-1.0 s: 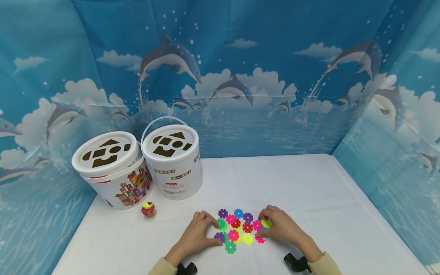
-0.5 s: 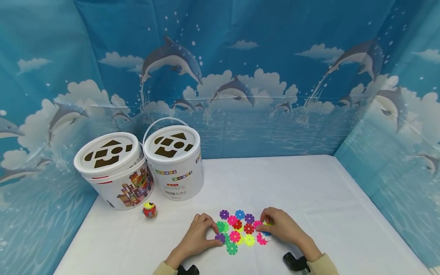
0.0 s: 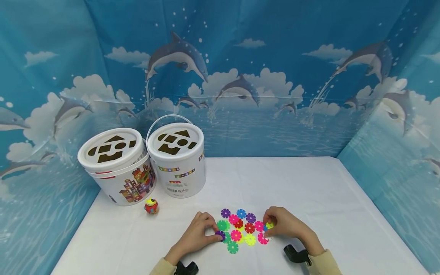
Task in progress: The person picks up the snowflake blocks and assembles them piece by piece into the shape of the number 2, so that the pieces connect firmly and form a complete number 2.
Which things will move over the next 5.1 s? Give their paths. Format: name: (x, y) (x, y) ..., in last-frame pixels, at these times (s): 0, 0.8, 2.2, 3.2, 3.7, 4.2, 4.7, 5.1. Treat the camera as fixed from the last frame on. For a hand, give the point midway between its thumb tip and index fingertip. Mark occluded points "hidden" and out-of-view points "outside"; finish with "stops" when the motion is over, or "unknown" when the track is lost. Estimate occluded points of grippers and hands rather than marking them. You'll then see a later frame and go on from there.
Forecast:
purple snowflake block: (221, 236) (220, 222) (222, 210) stops
dark purple snowflake block: (250, 218) (250, 218) (248, 217) (241, 202) (236, 206) (234, 206) stops
left hand: (226, 237) (226, 223) (227, 210) (227, 202) (228, 204) stops
right hand: (270, 229) (264, 231) (253, 217) (248, 203) (244, 207) stops

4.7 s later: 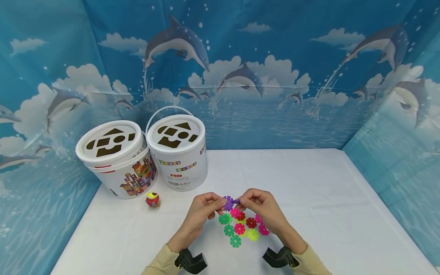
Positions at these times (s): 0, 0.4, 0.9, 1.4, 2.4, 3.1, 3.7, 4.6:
purple snowflake block: (228, 202) (228, 202) (228, 202) (226, 202) (221, 199) (221, 198) (219, 196) (216, 196)
dark purple snowflake block: (236, 201) (236, 201) (235, 202) (233, 201) (229, 195) (230, 192) (227, 191) (225, 190)
pink snowflake block: (235, 213) (235, 213) (235, 213) (235, 213) (235, 213) (239, 210) (240, 209) (243, 198)
left hand: (231, 201) (231, 202) (231, 202) (232, 201) (229, 196) (227, 196) (226, 195) (223, 193)
right hand: (247, 202) (246, 202) (245, 203) (243, 201) (248, 213) (242, 213) (244, 210) (250, 196)

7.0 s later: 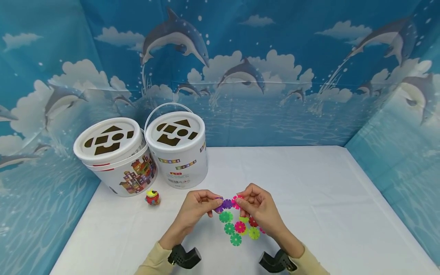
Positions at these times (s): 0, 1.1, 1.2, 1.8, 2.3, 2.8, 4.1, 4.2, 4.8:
purple snowflake block: (219, 207) (216, 204) (215, 204) (213, 201) (214, 202) (212, 201) (209, 199) stops
dark purple snowflake block: (227, 204) (226, 202) (226, 202) (223, 198) (222, 199) (220, 197) stops
pink snowflake block: (237, 202) (236, 202) (235, 202) (232, 198) (230, 196) stops
yellow snowflake block: hidden hidden hidden hidden (271, 216) (270, 215) (246, 201) (244, 199) (238, 196)
right hand: (245, 199) (244, 197) (244, 197) (262, 204) (272, 216) (276, 217) (254, 200) (253, 199) (248, 201)

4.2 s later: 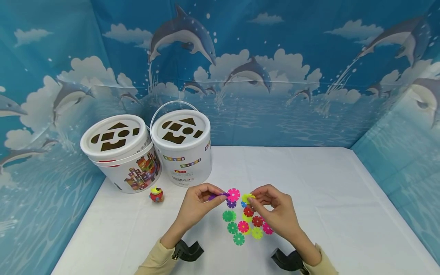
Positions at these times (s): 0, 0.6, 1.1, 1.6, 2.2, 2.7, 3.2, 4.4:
yellow snowflake block: (248, 199) (243, 196) (241, 193) (240, 195) (240, 196) (238, 193) (236, 191) (236, 190)
right hand: (257, 199) (253, 201) (252, 198) (250, 201) (251, 201) (252, 195) (260, 204) (275, 220)

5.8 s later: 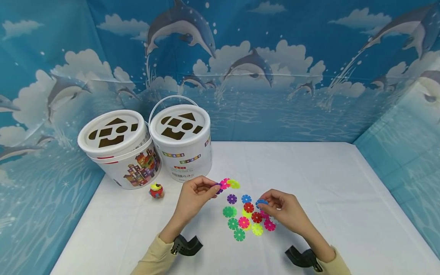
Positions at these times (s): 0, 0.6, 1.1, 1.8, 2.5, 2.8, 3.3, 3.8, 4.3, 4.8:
purple snowflake block: (213, 191) (211, 187) (211, 187) (205, 190) (207, 193) (209, 194) (210, 198) stops
dark purple snowflake block: (219, 188) (216, 187) (215, 187) (214, 187) (217, 188) (219, 189) (218, 194) (217, 198) (216, 200) (215, 201)
pink snowflake block: (225, 183) (221, 182) (220, 183) (221, 184) (226, 187) (228, 188) (226, 190) (223, 196) (223, 198) (222, 199)
yellow snowflake block: (234, 184) (229, 180) (229, 183) (230, 184) (235, 189) (237, 191) (233, 197) (230, 200) stops
blue snowflake block: (262, 203) (261, 205) (259, 201) (252, 190) (247, 195) (247, 195) (243, 199) (239, 202) (239, 204) (238, 207)
left hand: (224, 186) (221, 184) (221, 184) (220, 185) (225, 189) (227, 190) (236, 197) (236, 201) (238, 204) (237, 198)
right hand: (266, 205) (265, 207) (266, 199) (262, 189) (257, 192) (256, 193) (252, 197) (250, 201) (248, 203) (246, 204)

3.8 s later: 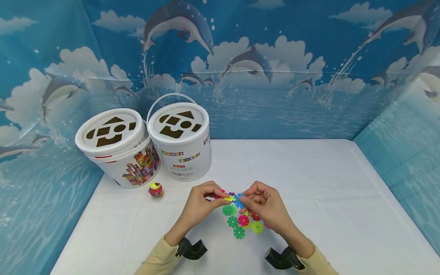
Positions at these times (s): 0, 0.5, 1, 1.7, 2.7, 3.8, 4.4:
purple snowflake block: (208, 198) (210, 201) (209, 200) (227, 175) (223, 173) (224, 168) (229, 160)
dark purple snowflake block: (217, 196) (216, 198) (215, 200) (237, 176) (233, 173) (235, 171) (238, 164)
pink snowflake block: (223, 194) (223, 196) (222, 197) (245, 177) (243, 174) (244, 174) (247, 168)
yellow snowflake block: (230, 199) (231, 202) (231, 201) (254, 180) (251, 181) (252, 179) (252, 176)
blue snowflake block: (239, 200) (239, 202) (238, 205) (263, 186) (257, 189) (260, 187) (256, 185)
left hand: (236, 199) (238, 202) (237, 196) (226, 184) (237, 209) (235, 206) (237, 204)
right hand: (250, 199) (248, 201) (246, 202) (273, 181) (266, 186) (271, 182) (265, 183)

